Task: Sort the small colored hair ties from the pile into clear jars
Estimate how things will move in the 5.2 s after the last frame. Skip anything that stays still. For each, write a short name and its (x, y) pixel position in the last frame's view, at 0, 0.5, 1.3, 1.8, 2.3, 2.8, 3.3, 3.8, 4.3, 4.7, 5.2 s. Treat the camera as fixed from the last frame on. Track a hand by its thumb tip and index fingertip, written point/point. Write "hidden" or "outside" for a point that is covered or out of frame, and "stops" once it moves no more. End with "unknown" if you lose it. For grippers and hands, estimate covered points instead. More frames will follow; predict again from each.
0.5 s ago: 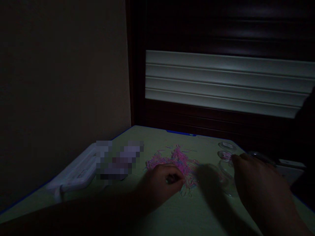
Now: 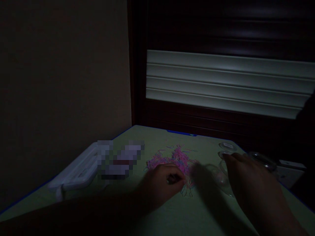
small colored hair tie: hidden hidden hidden hidden hidden (182, 174) (186, 179) (189, 179) (191, 176) (222, 161) hidden
left hand: (184, 182)/(186, 185) (180, 181)/(183, 185) (178, 184)/(174, 189) (176, 181)/(176, 186) (180, 184)/(181, 189) (182, 175)/(184, 178) (184, 181)/(187, 184) (185, 183)/(189, 186) (185, 182)/(188, 185) stops
right hand: (236, 170)/(222, 163) (206, 184)/(200, 187) (206, 184)/(200, 186) (206, 182)/(200, 185) (205, 183)/(201, 188) (200, 178)/(197, 184) (196, 183)/(190, 185) (200, 185)/(193, 190) (205, 182)/(198, 186) (234, 171)/(223, 169) (240, 171)/(230, 170)

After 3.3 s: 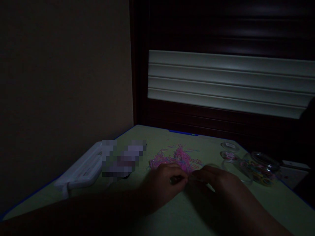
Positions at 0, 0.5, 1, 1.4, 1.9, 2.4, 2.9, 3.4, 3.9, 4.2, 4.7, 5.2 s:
small colored hair tie: (188, 178) (191, 178) (193, 176) (224, 161) hidden hidden hidden hidden hidden hidden hidden hidden
left hand: (186, 180)/(190, 183) (187, 182)/(191, 185) (187, 181)/(190, 184) (185, 182)/(189, 184) (185, 181)/(189, 184) (185, 181)/(189, 185) (186, 181)/(189, 185) (181, 174)/(182, 177) (174, 168)/(179, 168) (169, 164)/(178, 164) (169, 167)/(179, 167) (173, 167)/(179, 167)
right hand: (199, 182)/(192, 184) (202, 184)/(196, 189) (207, 182)/(200, 185) (237, 171)/(225, 169) (243, 171)/(232, 170) (229, 168)/(220, 164) (204, 181)/(203, 191) (204, 180)/(202, 188) (202, 181)/(200, 191) (203, 181)/(201, 191) stops

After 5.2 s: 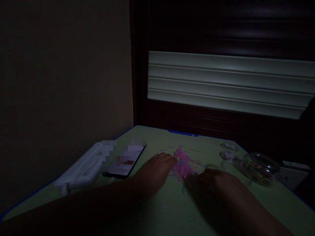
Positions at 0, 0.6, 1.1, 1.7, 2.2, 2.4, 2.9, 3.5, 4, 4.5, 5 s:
small colored hair tie: hidden hidden hidden hidden (181, 174) (184, 180) (186, 182) (191, 178) (229, 162) hidden hidden
left hand: (172, 167)/(178, 167) (167, 166)/(175, 167) (171, 163)/(173, 166) (177, 169)/(180, 170) (179, 176)/(183, 180) (182, 183)/(185, 183) stops
right hand: (203, 184)/(200, 193) (201, 182)/(200, 192) (202, 183)/(199, 192) (203, 182)/(201, 191) (201, 181)/(201, 191) (202, 184)/(200, 190) (201, 186)/(193, 191) (202, 184)/(197, 190) (241, 170)/(232, 170) (247, 174)/(238, 176) (211, 179)/(204, 183)

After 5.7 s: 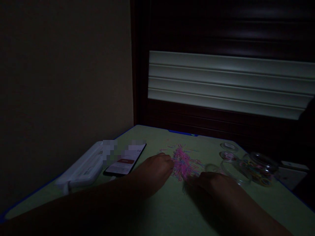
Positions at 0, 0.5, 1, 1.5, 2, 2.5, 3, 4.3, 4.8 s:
small colored hair tie: hidden hidden hidden hidden (180, 171) (186, 182) (186, 181) (218, 160) (233, 162)
left hand: (172, 169)/(171, 175) (167, 172)/(167, 177) (165, 171)/(166, 178) (172, 167)/(171, 174) (177, 173)/(180, 178) (185, 186)/(187, 187) stops
right hand: (198, 184)/(195, 193) (199, 186)/(197, 194) (198, 185)/(196, 193) (198, 184)/(196, 193) (201, 183)/(198, 191) (202, 183)/(197, 188) (202, 189)/(191, 190) (229, 168)/(219, 166) (244, 169)/(235, 169)

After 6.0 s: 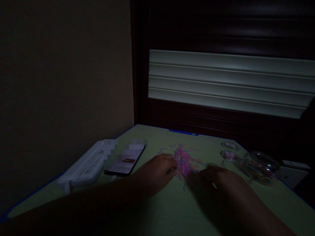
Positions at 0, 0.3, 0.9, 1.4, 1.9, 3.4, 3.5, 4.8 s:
small colored hair tie: hidden hidden hidden hidden hidden (187, 176) (187, 177) (200, 170)
left hand: (175, 171)/(177, 176) (171, 169)/(171, 176) (172, 173)/(171, 178) (172, 169)/(172, 174) (172, 166)/(175, 171) (186, 179)/(188, 181) (186, 180)/(189, 182) (187, 181)/(190, 183)
right hand: (204, 180)/(203, 189) (205, 182)/(202, 190) (204, 183)/(202, 191) (203, 180)/(202, 190) (203, 179)/(203, 189) (199, 182)/(193, 186) (198, 183)/(193, 186) (212, 176)/(204, 180)

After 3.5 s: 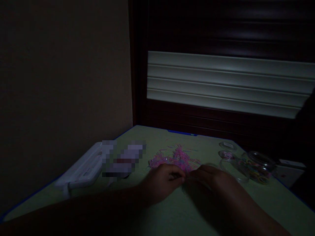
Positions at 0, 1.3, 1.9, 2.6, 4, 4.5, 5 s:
small colored hair tie: (186, 177) (199, 170) (232, 159) hidden hidden hidden hidden
left hand: (185, 180)/(187, 182) (186, 181)/(189, 183) (185, 182)/(188, 183) (185, 181)/(188, 183) (166, 164)/(167, 170) (161, 167)/(159, 171) (159, 164)/(157, 172)
right hand: (197, 183)/(192, 186) (210, 176)/(202, 180) (243, 168)/(233, 166) (242, 170)/(230, 167) (202, 181)/(200, 190) stops

